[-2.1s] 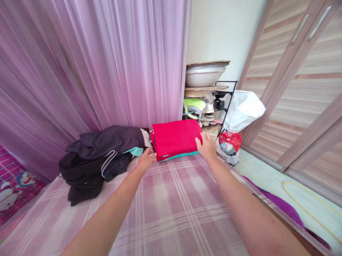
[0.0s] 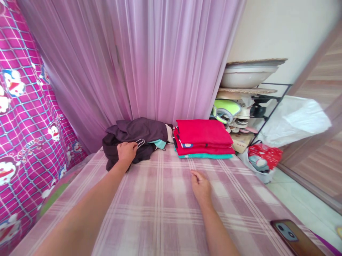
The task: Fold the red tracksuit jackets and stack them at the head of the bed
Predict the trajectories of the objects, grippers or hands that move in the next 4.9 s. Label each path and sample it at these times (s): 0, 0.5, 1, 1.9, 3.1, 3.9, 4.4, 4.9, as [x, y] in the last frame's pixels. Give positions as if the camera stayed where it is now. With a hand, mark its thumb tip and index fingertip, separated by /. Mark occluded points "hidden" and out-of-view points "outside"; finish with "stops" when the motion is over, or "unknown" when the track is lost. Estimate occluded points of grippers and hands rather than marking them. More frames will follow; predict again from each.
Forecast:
dark tracksuit jacket with teal panels: [138, 137] [139, 136] [137, 138] [136, 185] [131, 204] [149, 211] [142, 210] [139, 192]
left hand: [137, 146]/[137, 146] [131, 141]/[131, 135] [125, 140]/[125, 140] [130, 236]/[137, 233] outside/[125, 241] [109, 237]/[112, 224] [107, 233]/[105, 218] outside/[141, 240]
right hand: [194, 176]/[188, 172] [193, 176]/[188, 173] [194, 176]/[188, 173] [194, 186]/[192, 179] [176, 196]/[171, 186] [199, 205]/[205, 196] [184, 168]/[177, 159] [155, 151]/[154, 138]

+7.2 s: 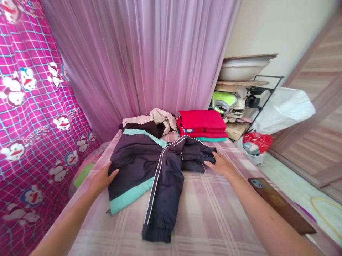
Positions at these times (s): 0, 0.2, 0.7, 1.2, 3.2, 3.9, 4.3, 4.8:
dark tracksuit jacket with teal panels: [154, 162] [155, 162] [153, 162] [154, 161] [165, 174] [160, 170] [152, 156] [159, 164]
left hand: [118, 169]/[113, 162] [117, 168]/[113, 162] [143, 177]/[140, 176] [150, 181]/[150, 182] [131, 199]/[133, 199] [134, 141]/[133, 139] [121, 119]/[117, 117] [161, 196]/[163, 183]
right hand: [205, 160]/[211, 152] [204, 163]/[208, 158] [208, 160]/[211, 167] [201, 168]/[202, 173] [222, 161]/[223, 158] [189, 144]/[190, 143] [187, 126]/[188, 117] [225, 180]/[223, 183]

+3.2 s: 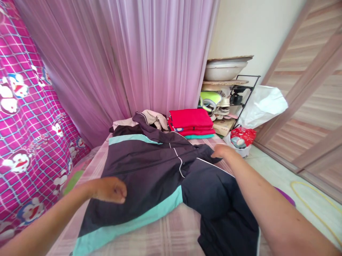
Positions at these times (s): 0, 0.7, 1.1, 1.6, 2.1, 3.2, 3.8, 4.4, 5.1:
dark tracksuit jacket with teal panels: [157, 174] [152, 171] [144, 158] [150, 165] [148, 166] hidden [144, 171] [142, 166] [156, 171]
left hand: [122, 202]/[125, 202] [125, 144]/[125, 142] [109, 123]/[105, 121] [154, 197]/[155, 183] [155, 202]/[157, 186] [146, 202]/[145, 185] [121, 188]/[127, 181] [126, 215]/[129, 202] [116, 216]/[119, 218]
right hand: [210, 156]/[211, 154] [180, 143]/[181, 142] [176, 126]/[177, 117] [212, 174]/[211, 178] [204, 158]/[206, 161] unknown

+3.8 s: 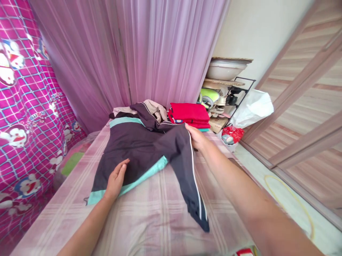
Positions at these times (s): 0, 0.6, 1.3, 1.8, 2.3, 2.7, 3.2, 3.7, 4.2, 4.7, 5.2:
dark tracksuit jacket with teal panels: [147, 151] [144, 149] [156, 153] [155, 152] [160, 146] [159, 146] [156, 154] [155, 154] [152, 152] [157, 152] [156, 152]
left hand: [126, 164]/[130, 161] [129, 187]/[130, 178] [121, 186]/[123, 189] [111, 177]/[111, 181] [115, 158]/[109, 154] [110, 158]/[104, 150] [103, 177]/[100, 163] [105, 177]/[102, 167] [106, 175]/[103, 167] [136, 166]/[134, 163] [174, 175]/[168, 178]
right hand: [183, 124]/[178, 129] [185, 147]/[186, 147] [197, 158]/[188, 146] [198, 152]/[201, 157] unknown

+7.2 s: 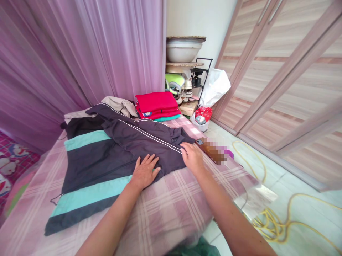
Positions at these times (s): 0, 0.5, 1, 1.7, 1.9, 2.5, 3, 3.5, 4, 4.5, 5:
dark tracksuit jacket with teal panels: [119, 154] [127, 156] [127, 156] [127, 156] [127, 156] [128, 156] [128, 157] [126, 157] stops
left hand: [158, 168]/[159, 159] [126, 172]/[127, 169] [93, 189]/[89, 194] [116, 193]/[115, 179] [109, 195]/[105, 181] [107, 196]/[105, 182] [108, 198]/[106, 184] [108, 197]/[105, 183] [107, 194]/[105, 182] [104, 195]/[103, 182] [103, 199]/[101, 185]
right hand: [181, 150]/[177, 147] [167, 159]/[165, 151] [151, 164]/[151, 155] [142, 171]/[144, 160] [140, 170]/[141, 158] [158, 147]/[157, 147] [133, 132]/[135, 133] unknown

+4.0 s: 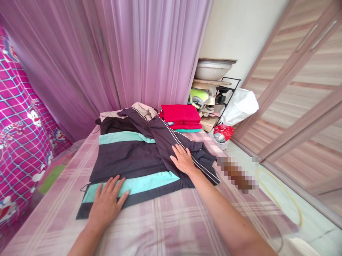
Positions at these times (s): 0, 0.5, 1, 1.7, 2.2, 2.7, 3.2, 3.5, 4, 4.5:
left hand: [126, 190]/[125, 178] [124, 191]/[123, 178] [122, 193]/[122, 180] [147, 142]/[145, 141] [154, 131]/[150, 128] [146, 139]/[144, 136] [172, 184]/[174, 173] [173, 183]/[174, 173] [174, 186]/[175, 172] [171, 190]/[171, 191]
right hand: [171, 157]/[172, 149] [194, 165]/[190, 158] [201, 165]/[200, 160] [200, 166]/[199, 165] [200, 166]/[199, 165] [204, 163]/[201, 163] [185, 172]/[182, 163] [185, 170]/[181, 162] [192, 170]/[188, 161] [205, 182]/[202, 182]

